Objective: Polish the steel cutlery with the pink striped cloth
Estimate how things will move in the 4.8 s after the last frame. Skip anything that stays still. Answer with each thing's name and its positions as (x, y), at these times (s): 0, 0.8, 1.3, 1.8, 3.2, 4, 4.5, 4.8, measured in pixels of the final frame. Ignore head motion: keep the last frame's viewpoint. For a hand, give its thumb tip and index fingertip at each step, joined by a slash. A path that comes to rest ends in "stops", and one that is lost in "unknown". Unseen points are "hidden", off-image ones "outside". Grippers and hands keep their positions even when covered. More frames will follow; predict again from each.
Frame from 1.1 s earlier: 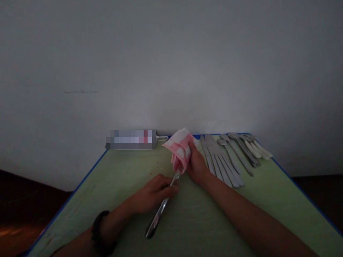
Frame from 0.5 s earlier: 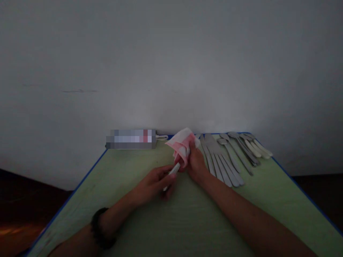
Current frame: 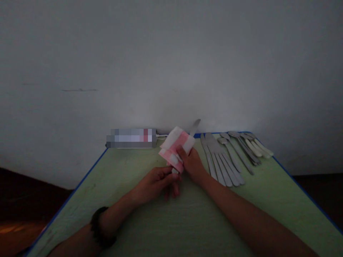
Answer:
steel table knife: (184, 148) (180, 148) (181, 156) (179, 150) (179, 157) (179, 150) (179, 152) (181, 158)
pink and white striped cloth: (176, 147) (170, 157) (175, 136) (177, 128) (175, 138) (178, 129) (175, 140) (173, 147)
left hand: (180, 176)/(180, 182) (181, 183)/(180, 194) (185, 182)/(185, 182) (183, 184)/(183, 184) (184, 185)/(183, 184) (183, 184)/(182, 185) (183, 186)/(181, 186) (183, 194)/(184, 189)
right hand: (178, 147)/(179, 154) (174, 150)/(176, 163) (181, 131)/(178, 144) (180, 121)/(177, 129) (180, 135)/(178, 145) (181, 122)/(177, 130) unknown

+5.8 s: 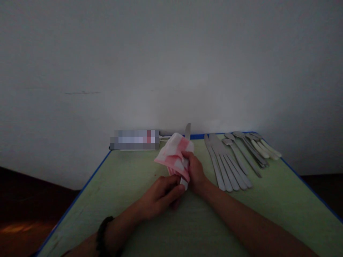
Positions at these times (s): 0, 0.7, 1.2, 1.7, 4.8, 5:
steel table knife: (186, 153) (184, 155) (183, 154) (180, 152) (180, 155) (181, 161)
pink and white striped cloth: (175, 154) (171, 155) (170, 159) (169, 160) (184, 144) (178, 143)
left hand: (185, 187)/(178, 201) (180, 181)/(181, 198) (180, 183)/(175, 209) (183, 187)/(183, 202) (179, 168)/(184, 170) (182, 171)/(185, 176)
right hand: (183, 152)/(180, 160) (175, 156)/(176, 166) (175, 161)/(173, 167) (175, 159)/(176, 169) (193, 136)/(187, 137) (184, 137)/(181, 138)

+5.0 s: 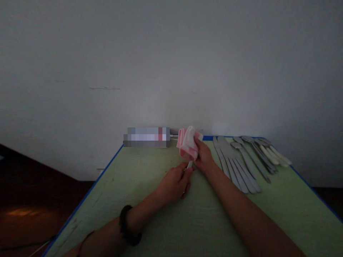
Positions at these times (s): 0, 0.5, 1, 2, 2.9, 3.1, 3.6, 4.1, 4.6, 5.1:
steel table knife: (191, 160) (192, 161) (193, 165) (196, 168) (196, 170) (197, 165) (193, 165) (194, 164) (194, 163) (196, 154)
pink and white striped cloth: (189, 142) (189, 142) (197, 140) (189, 144) (195, 147) (191, 152) (187, 145) (191, 138) (192, 145) (183, 161)
left hand: (193, 169)/(195, 174) (194, 169)/(194, 176) (191, 179)/(191, 183) (195, 208)/(200, 179) (192, 201)/(198, 189) (193, 193)/(196, 186) (192, 197)/(196, 188) (183, 217)/(185, 209) (190, 187)/(191, 187) (191, 189)/(189, 194)
right hand: (195, 137)/(192, 138) (196, 137)/(192, 136) (206, 135)/(199, 134) (196, 137)/(192, 140) (202, 140)/(197, 147) (201, 143)/(195, 150) (195, 138)/(191, 143) (200, 131)/(194, 135) (201, 138)/(194, 145) (195, 154)/(188, 157)

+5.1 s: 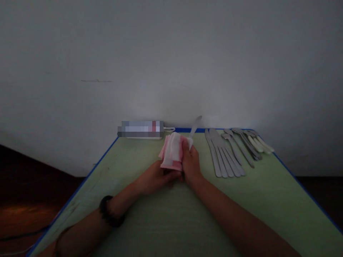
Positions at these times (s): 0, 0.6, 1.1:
steel table knife: (186, 143) (187, 139) (184, 151)
pink and white striped cloth: (174, 151) (172, 145) (182, 140)
left hand: (180, 174)/(179, 179) (179, 159)/(175, 173) (180, 169)/(175, 181)
right hand: (185, 143)/(179, 147) (179, 143)/(175, 152) (191, 136)/(185, 148)

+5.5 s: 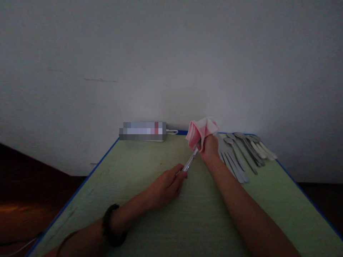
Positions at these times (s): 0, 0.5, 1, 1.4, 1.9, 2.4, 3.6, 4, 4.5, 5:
steel table knife: (195, 152) (182, 155) (192, 156) (185, 157) (190, 155) (185, 150) (184, 146) (192, 154) (190, 153) (203, 154)
pink and white striped cloth: hidden (178, 142) (201, 134) (187, 139) (193, 135) (185, 136) (175, 146) (197, 137) (199, 134) (226, 132)
left hand: (186, 175)/(185, 181) (179, 170)/(181, 172) (182, 168)/(186, 178) (180, 169)/(179, 176) (186, 173)/(184, 180) (181, 164)/(181, 177) (179, 161)/(175, 174) (186, 169)/(179, 184) (178, 162)/(186, 167) (184, 181)/(193, 177)

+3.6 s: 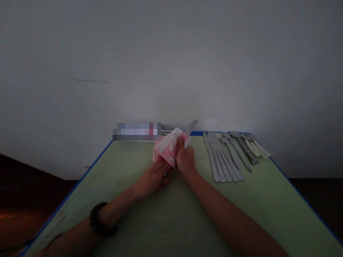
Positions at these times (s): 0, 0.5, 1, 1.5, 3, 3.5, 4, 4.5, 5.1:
steel table knife: (178, 146) (186, 155) (185, 153) (197, 154) (191, 150) (197, 155) (180, 155) (188, 134) (182, 136)
pink and white striped cloth: (170, 146) (192, 137) (194, 134) (220, 132) (198, 138) (204, 135) (182, 142) (208, 119) (200, 124)
left hand: (173, 162)/(170, 175) (180, 170)/(174, 185) (173, 162)/(181, 168) (179, 182)/(188, 177) (177, 171)/(176, 183) (182, 186)/(176, 199) (176, 169)/(174, 179) (173, 140)/(175, 151) (172, 141)/(168, 150)
right hand: (181, 136)/(175, 152) (202, 129)/(194, 140) (203, 127)/(199, 127) (219, 118)/(220, 125) (206, 127)/(197, 137) (213, 123)/(206, 130) (195, 132)/(186, 141) (225, 114)/(215, 110) (209, 122)/(204, 118)

